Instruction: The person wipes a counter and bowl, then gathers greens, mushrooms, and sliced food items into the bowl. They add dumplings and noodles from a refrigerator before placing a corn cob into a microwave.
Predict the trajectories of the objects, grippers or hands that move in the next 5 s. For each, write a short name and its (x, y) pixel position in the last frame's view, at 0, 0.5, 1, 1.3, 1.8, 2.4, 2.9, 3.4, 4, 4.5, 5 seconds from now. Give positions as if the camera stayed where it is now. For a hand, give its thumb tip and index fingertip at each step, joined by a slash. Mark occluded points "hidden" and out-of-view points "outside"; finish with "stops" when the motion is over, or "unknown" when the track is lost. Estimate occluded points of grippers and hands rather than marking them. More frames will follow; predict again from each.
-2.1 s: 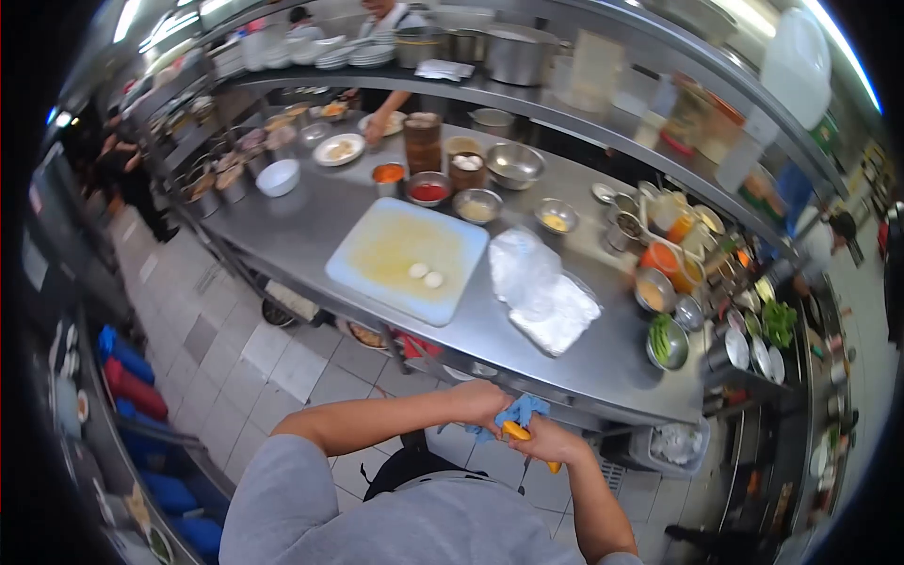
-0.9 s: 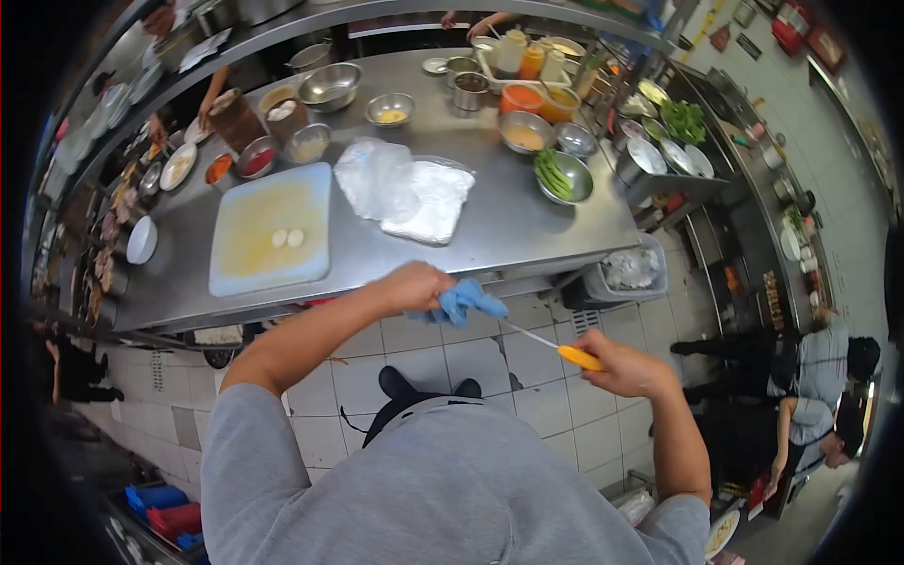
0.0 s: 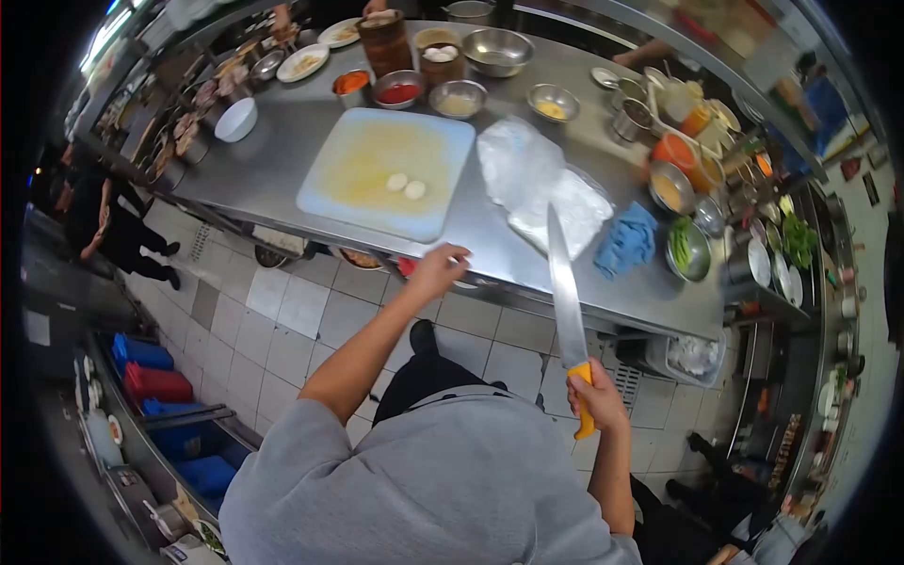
yellow-handled knife: (569, 322) (460, 263) (432, 229) (431, 219) (419, 218) (463, 217) (455, 211) (459, 218) (451, 216) (462, 190) (474, 233)
white onion piece: (397, 182) (390, 171) (373, 170) (369, 169) (370, 166) hidden hidden hidden hidden hidden hidden
white onion piece: (415, 189) (415, 189) (415, 189) (415, 189) (415, 189) (415, 189) (418, 155) (413, 160) (403, 156) stops
left hand: (467, 267)/(467, 255) (380, 181)/(392, 164) (357, 167)/(357, 162) (354, 165)/(357, 161) (356, 160)/(359, 156) (392, 168)/(408, 137) (414, 160)/(414, 147) (404, 154)/(401, 150) (399, 156)/(398, 150) (392, 162)/(396, 138) (409, 164)/(413, 149)
right hand: (571, 378)/(572, 371) (439, 284)/(449, 274) (412, 239)/(425, 227) (419, 227)/(430, 214) (398, 223)/(411, 218) (445, 231)/(460, 233) (456, 228)/(468, 228) (442, 237)/(458, 232) (440, 235)/(453, 230) (435, 210)/(449, 202) (443, 244)/(452, 248)

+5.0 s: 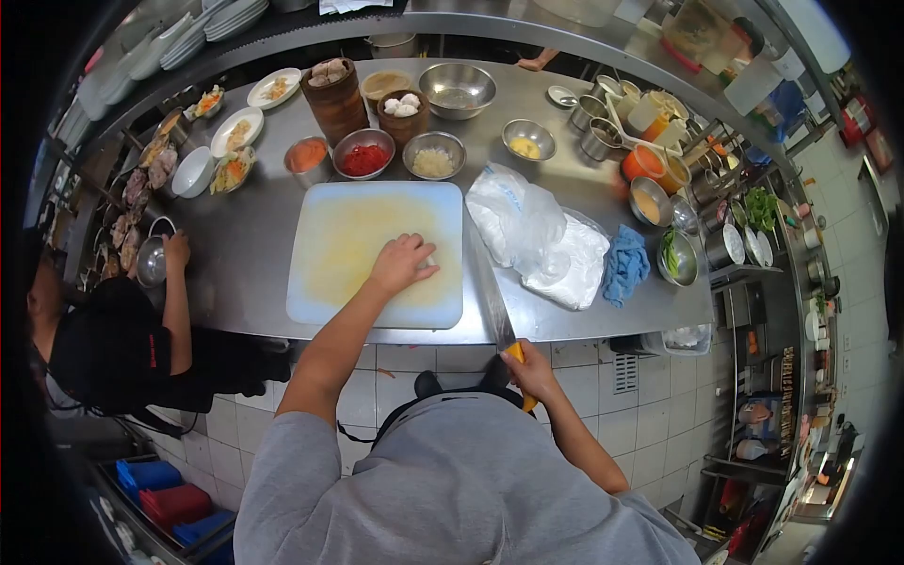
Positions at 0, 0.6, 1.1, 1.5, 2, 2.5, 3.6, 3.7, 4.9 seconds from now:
yellow-handled knife: (499, 311) (410, 250) (398, 243) stops
white onion piece: hidden (353, 282) (328, 299) (337, 303) (546, 307) hidden hidden hidden hidden
white onion piece: (428, 258) (386, 278) (351, 294) (345, 294) (551, 311) hidden hidden hidden hidden
steel bowl with leafy greens: (678, 257) (678, 257) (678, 257) (678, 257) (678, 257) (678, 257) (514, 461) (492, 478) (310, 530)
left hand: (434, 270)/(433, 251) (358, 289)/(350, 278) (340, 308)/(325, 283) (349, 309)/(337, 297) (551, 314)/(564, 287) (668, 305)/(671, 290) (515, 494)/(503, 492) (494, 516)/(484, 514) (323, 552)/(317, 551)
right hand: (503, 355)/(509, 355) (450, 288)/(432, 268) (371, 293)/(350, 275) (352, 304)/(346, 286) (561, 285)/(536, 284) (729, 245)/(722, 242) (560, 478)/(541, 474) (525, 493)/(508, 491) (267, 544)/(264, 542)

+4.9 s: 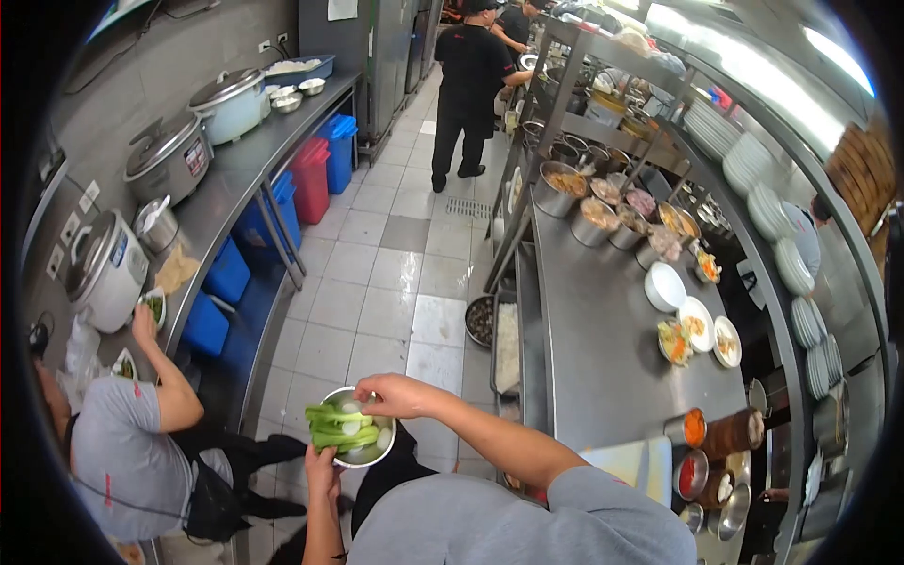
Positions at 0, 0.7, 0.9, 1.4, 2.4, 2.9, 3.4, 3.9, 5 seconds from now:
steel bowl with leafy greens: (355, 427) (381, 181) (403, 157) (434, 118) (491, 80) (497, 89) (481, 89) stops
brown mushroom: hidden hidden hidden hidden (543, 29) (501, 78) (489, 82) stops
left hand: (334, 448)/(328, 433) (364, 174)/(364, 170) (388, 145)/(389, 142) (423, 105)/(425, 104) (481, 61)/(487, 63) (488, 68)/(493, 71) (472, 72)/(478, 74) stops
right hand: (366, 413)/(360, 400) (502, 176)/(508, 169) (517, 113)/(520, 107) (555, 54)/(562, 53) (538, 31)/(543, 31) (553, 37)/(556, 38) (566, 48)/(574, 49) (564, 52)/(570, 54) (560, 51)/(562, 51)

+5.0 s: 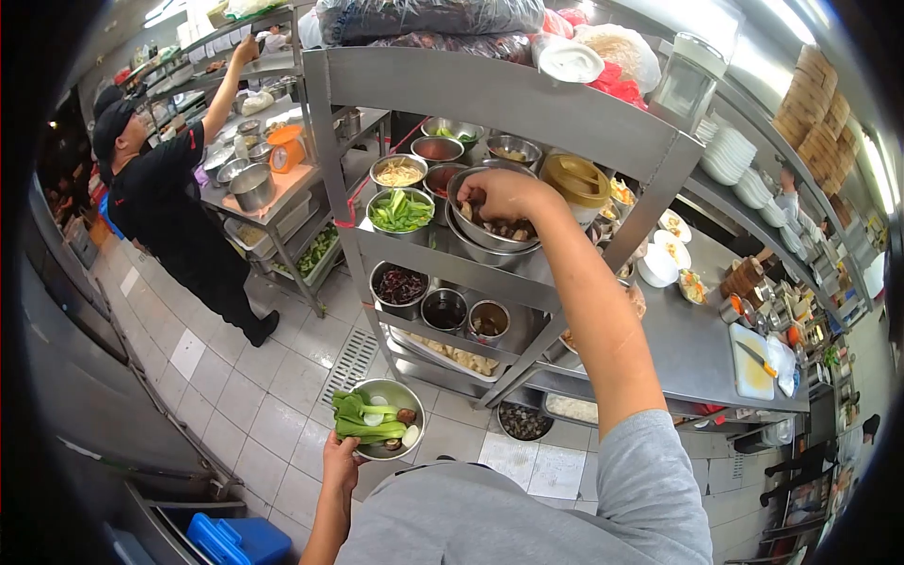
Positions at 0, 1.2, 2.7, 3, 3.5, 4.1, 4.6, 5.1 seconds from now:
steel bowl with leafy greens: (383, 420) (268, 403) (120, 311) (107, 284) (89, 262) (78, 263) (100, 264) (95, 285)
brown mushroom: (405, 415) (284, 396) (125, 307) (111, 282) (92, 258) (81, 256) (101, 258) (95, 282)
brown mushroom: (393, 444) (279, 423) (120, 321) (106, 294) (88, 267) (80, 264) (103, 262) (98, 280)
handful of brown mushrooms: (470, 206) (305, 310) (120, 308) (108, 282) (90, 260) (78, 261) (100, 264) (95, 287)
grey refrigerator door: hidden hidden (48, 346) (48, 346) (48, 346) hidden (77, 332) (85, 366)
left hand: (357, 440)/(354, 423) (252, 424)/(252, 409) (80, 349)/(81, 349) (52, 290)/(49, 288) unknown
right hand: (482, 217)/(466, 203) (305, 318)/(308, 309) (122, 301)/(127, 307) (110, 277)/(113, 281) (92, 254)/(93, 258) (80, 254)/(81, 257) (100, 257)/(101, 261) (91, 283)/(94, 288)

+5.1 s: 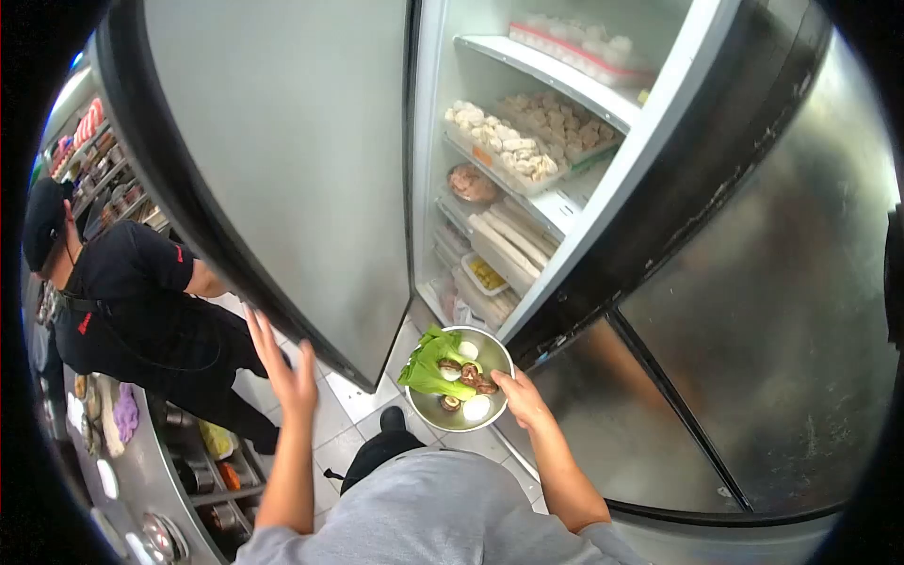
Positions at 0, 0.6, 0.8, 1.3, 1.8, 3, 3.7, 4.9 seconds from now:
steel bowl with leafy greens: (459, 379) (300, 128) (315, 101) (358, 59) (369, 61) (371, 62) (361, 55) (365, 58)
brown mushroom: (486, 386) (313, 128) (327, 100) (369, 58) (379, 60) (379, 63) (368, 56) hidden
brown mushroom: (449, 403) (294, 142) (310, 113) (356, 69) (366, 70) (367, 72) (358, 65) hidden
handful of brown mushrooms: (463, 371) (303, 125) (318, 98) (359, 57) (370, 59) (372, 61) (362, 54) (365, 57)
grey refrigerator door: (290, 169) (267, 135) stops
white dumpling: hidden hidden (359, 44) (385, 32) (397, 31) (363, 70) (355, 63) (357, 66)
white dumpling: hidden hidden hidden hidden hidden (390, 41) (373, 38) (356, 58)
left hand: (307, 341)/(257, 313) (279, 141)/(287, 136) (296, 112)/(303, 109) (345, 67)/(349, 66) (356, 68)/(359, 67) (358, 67)/(362, 68) (349, 61)/(355, 61) (351, 63)/(357, 65)
right hand: (492, 373)/(488, 367) (327, 65)/(342, 52) (362, 49)/(360, 40) (381, 39)/(384, 33) (393, 35)/(399, 33) (389, 45)/(392, 39) (374, 41)/(373, 38) (390, 28)/(392, 26)

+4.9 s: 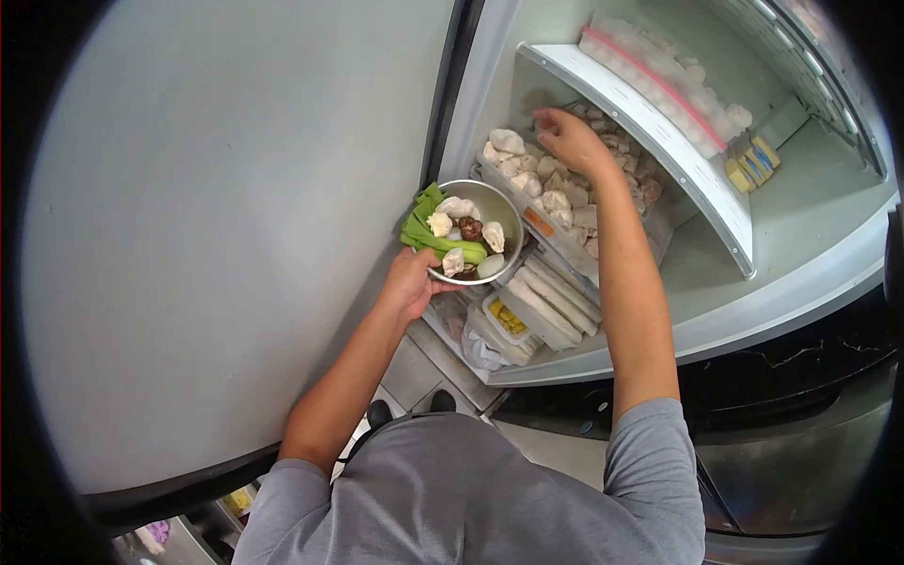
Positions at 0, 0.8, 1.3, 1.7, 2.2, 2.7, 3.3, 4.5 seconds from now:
steel bowl with leafy greens: (469, 232) (468, 228) (474, 229) (482, 224) (468, 226) (481, 219) (475, 232) (531, 405)
white dumpling: (453, 261) (450, 256) (460, 255) (463, 252) (449, 254) (462, 246) (458, 262) (517, 425)
white dumpling: (455, 208) (454, 201) (458, 202) (465, 197) (451, 198) (466, 192) (457, 202) (522, 385)
white dumpling: (439, 223) (438, 218) (448, 221) (451, 214) (437, 216) (451, 209) (443, 221) (509, 400)
white dumpling: (493, 236) (492, 233) (500, 231) (506, 229) (491, 232) (504, 225) (500, 236) (548, 408)
white dumpling: hidden (543, 143) (469, 214) (485, 206) (471, 209) (484, 202) (479, 213) (536, 391)
handful of white dumplings: hidden hidden hidden hidden (533, 149) (513, 133) (494, 144) (531, 418)
left hand: (438, 256)/(443, 242) (434, 251)/(435, 235) (447, 249)/(449, 235) (450, 245)/(454, 233) (435, 248)/(439, 234) (448, 241)/(452, 227) (442, 254)/(445, 242) (512, 429)/(508, 404)
right hand: (539, 136)/(533, 118) (530, 126)/(520, 120) (487, 219)/(472, 191) (556, 170)/(531, 146) (549, 158)/(541, 139) (523, 149)/(506, 128) (492, 158)/(501, 137) (568, 408)/(549, 401)

